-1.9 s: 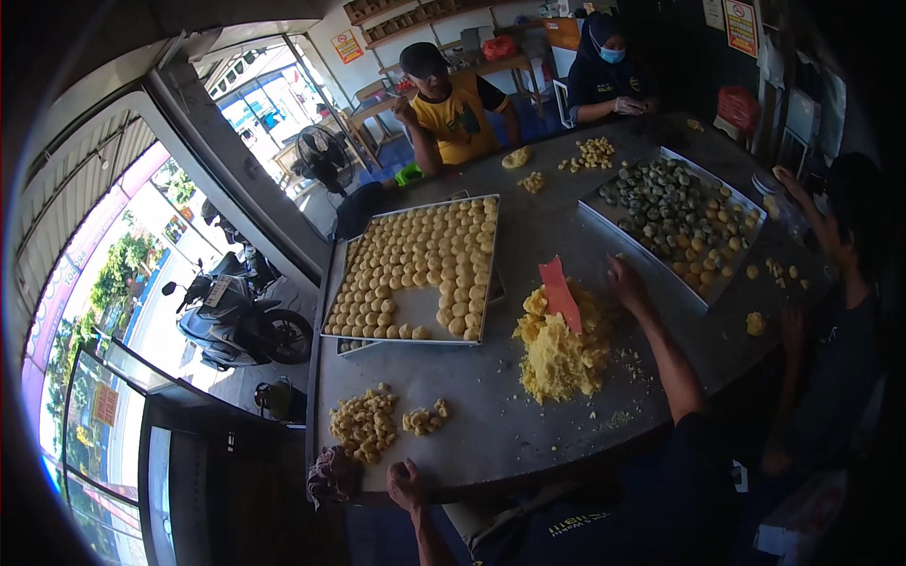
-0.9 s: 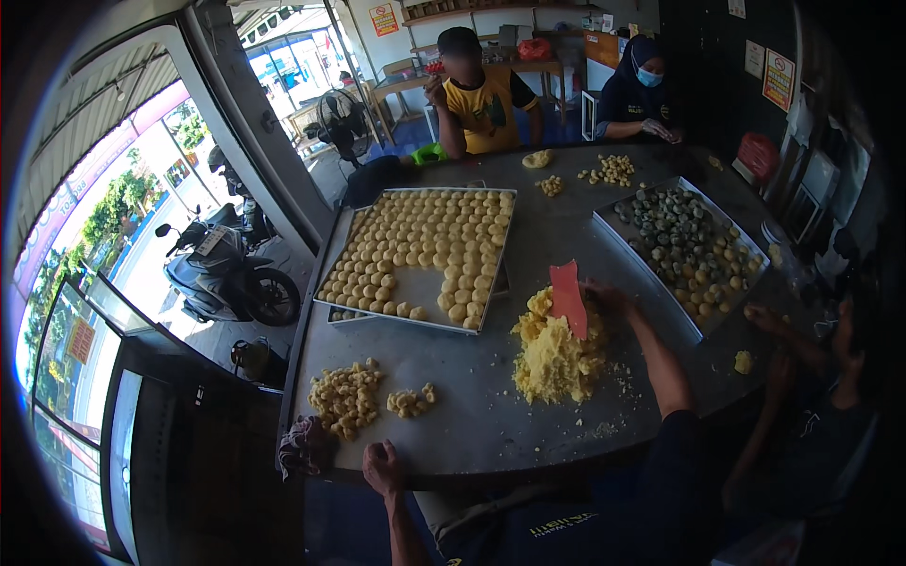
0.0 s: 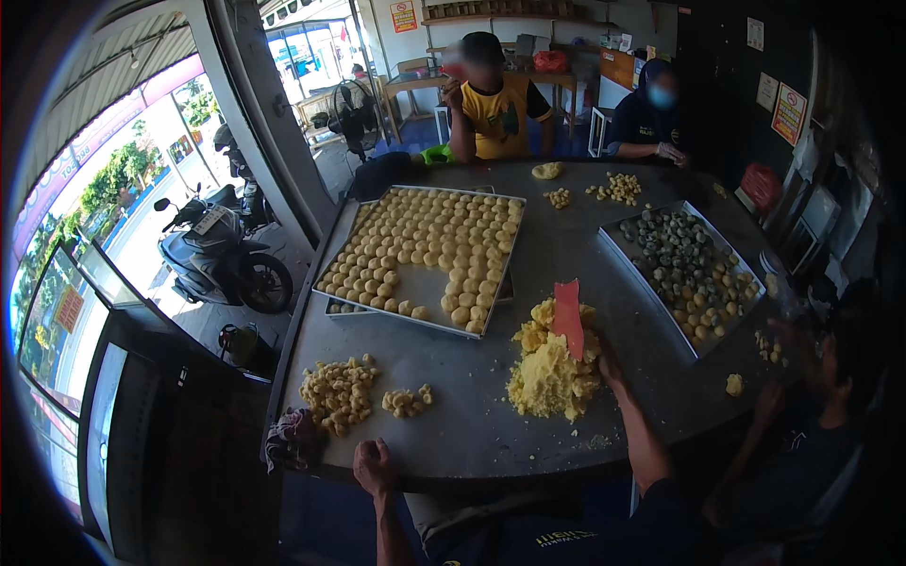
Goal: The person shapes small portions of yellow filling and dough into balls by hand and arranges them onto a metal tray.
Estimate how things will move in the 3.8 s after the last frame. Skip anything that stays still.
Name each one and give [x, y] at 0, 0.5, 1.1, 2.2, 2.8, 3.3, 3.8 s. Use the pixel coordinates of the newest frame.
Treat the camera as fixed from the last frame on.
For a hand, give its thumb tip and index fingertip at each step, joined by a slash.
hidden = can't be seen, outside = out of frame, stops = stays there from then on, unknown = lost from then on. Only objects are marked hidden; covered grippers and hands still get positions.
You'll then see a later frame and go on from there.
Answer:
left hand: [379, 442]/[376, 450] [382, 441]/[378, 449] [378, 441]/[376, 450] [386, 439]/[381, 445] [402, 411]/[389, 399] [416, 400]/[410, 390] [384, 385]/[382, 382]
right hand: [601, 333]/[592, 328] [609, 336]/[607, 334] [576, 297]/[572, 295] [611, 355]/[623, 337] [612, 366]/[616, 361] [607, 397]/[610, 386] [576, 415]/[585, 394]

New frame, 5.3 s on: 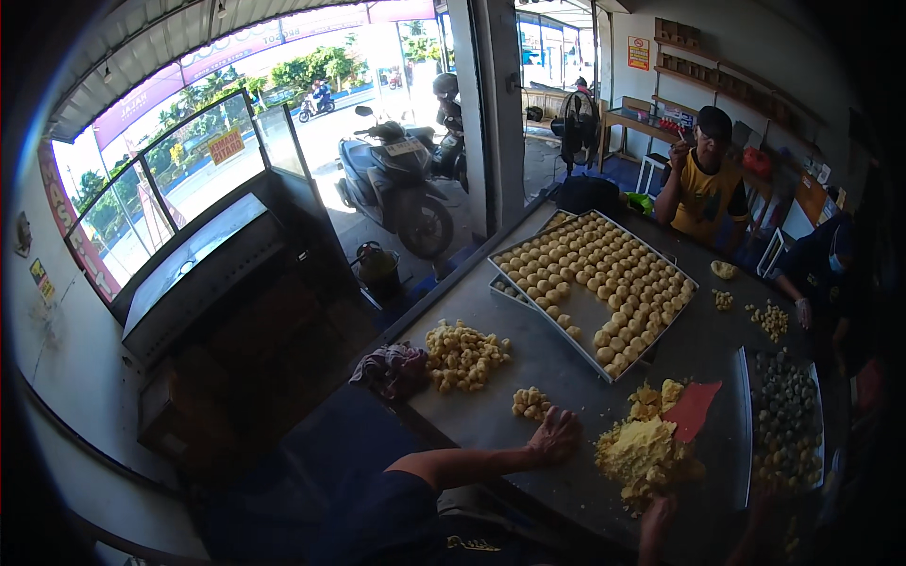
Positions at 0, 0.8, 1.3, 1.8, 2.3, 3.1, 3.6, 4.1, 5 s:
round yellow dough ball: hidden hidden [548, 453] [576, 457] [559, 444] [564, 459] [561, 459] [561, 462] [561, 468]
left hand: [572, 446]/[575, 431] [547, 459]/[548, 445] [546, 451]/[546, 443] [575, 443]/[580, 448] [567, 459]/[559, 452] [561, 472]/[565, 464] [569, 469]/[569, 455] [575, 471]/[573, 456] [574, 477]/[570, 462]
right hand: [653, 505]/[659, 496] [647, 511]/[653, 507] [648, 520]/[658, 506] [638, 495]/[645, 484] [564, 461]/[566, 449] [553, 467]/[566, 444] [612, 490]/[622, 481] [631, 503]/[637, 497] [603, 491]/[607, 485]

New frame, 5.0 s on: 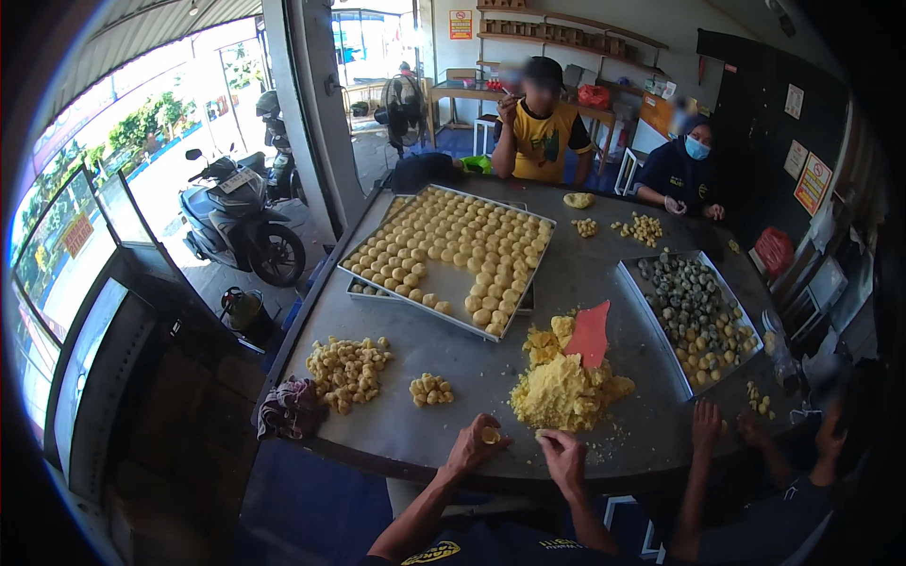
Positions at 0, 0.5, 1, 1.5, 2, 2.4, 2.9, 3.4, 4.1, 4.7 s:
round yellow dough ball: [490, 436] hidden hidden hidden hidden hidden [381, 396] stops
left hand: [506, 439]/[495, 427] [502, 439]/[495, 436] [448, 408]/[465, 419] [465, 433]/[466, 421] [472, 400]/[468, 395] [425, 428]/[419, 417] [415, 387]/[416, 382] [420, 392]/[410, 382] [406, 396]/[402, 391] [415, 370]/[412, 365]
right hand: [541, 440]/[541, 433] [502, 428]/[509, 419] [565, 432]/[592, 410] [561, 439]/[590, 403] [557, 437]/[585, 407] [571, 433]/[581, 411] [581, 440]/[592, 416] [584, 434]/[593, 415] stops

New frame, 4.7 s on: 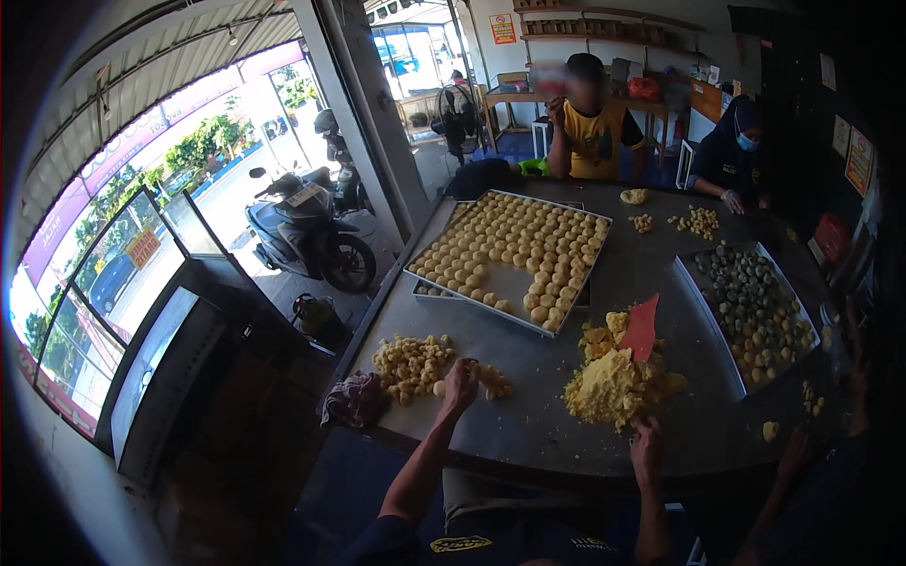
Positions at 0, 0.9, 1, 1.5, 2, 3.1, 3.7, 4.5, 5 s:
flattened yellow dough piece: hidden hidden hidden hidden hidden [571, 425] [534, 416] [543, 418] [549, 419]
left hand: [476, 368]/[473, 363] [484, 406]/[486, 396] [498, 417]/[501, 405] [544, 400]/[539, 389] [534, 401]/[529, 390] [565, 414]/[566, 419] [540, 426]/[535, 416] [548, 433]/[547, 424] [547, 429]/[541, 410]
right hand: [640, 432]/[641, 419] [649, 435]/[652, 415] [645, 443]/[649, 422] [646, 433]/[645, 420] [640, 456]/[637, 439] [579, 431]/[586, 417] [537, 429]/[538, 416] [544, 428]/[549, 410] [555, 429]/[556, 419]

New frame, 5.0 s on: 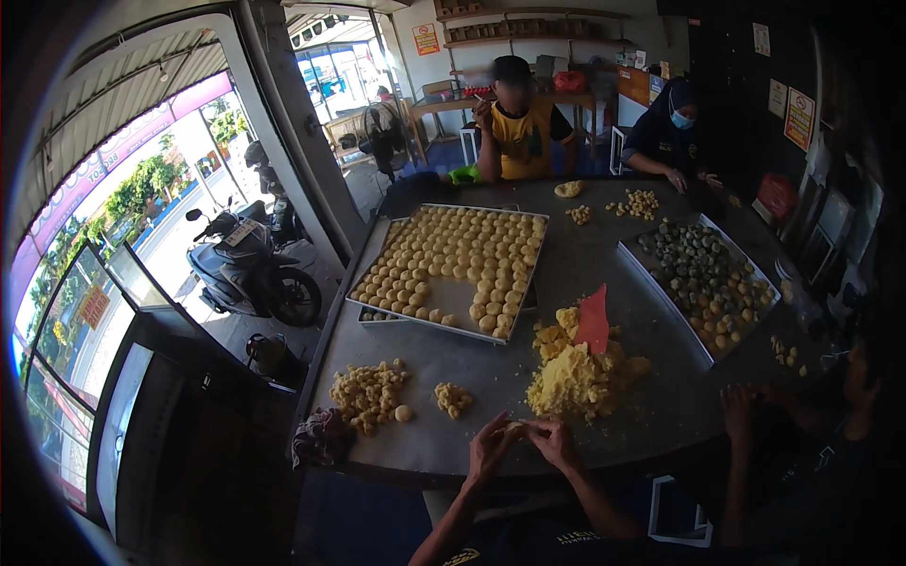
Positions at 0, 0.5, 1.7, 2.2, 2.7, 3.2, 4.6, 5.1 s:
flattened yellow dough piece: [517, 423] [506, 426] [456, 434] [477, 437] [476, 438] [475, 438] [497, 425] [497, 420]
left hand: [517, 433]/[507, 416] [501, 432]/[495, 430] [430, 428]/[438, 425] [468, 455]/[476, 435] [489, 406]/[485, 392] [455, 448]/[455, 432] [489, 429]/[489, 423] [487, 421]/[495, 423]
right hand: [525, 432]/[523, 422] [518, 430]/[518, 419] [531, 455]/[526, 435] [508, 434]/[496, 421] [516, 457]/[508, 444] [511, 420]/[497, 408] [505, 432]/[503, 417] [507, 429]/[499, 416]

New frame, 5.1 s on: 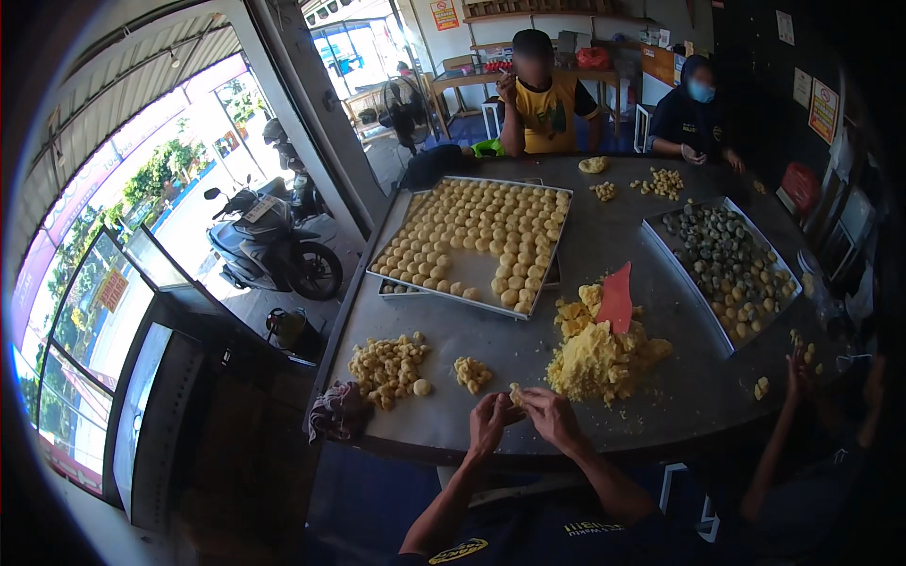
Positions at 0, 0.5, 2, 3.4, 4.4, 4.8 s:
flattened yellow dough piece: [517, 396] [500, 405] [505, 410] hidden hidden hidden
left hand: [507, 397]/[515, 399] [511, 419]/[509, 412] [525, 410]/[515, 402] [526, 413]/[532, 409] [521, 396]/[523, 390] [505, 394]/[519, 397]
right hand: [527, 406]/[519, 392] [509, 422]/[505, 412] [635, 400]/[635, 390] [526, 427]/[525, 401] [617, 400]/[632, 381] [620, 406]/[628, 381]

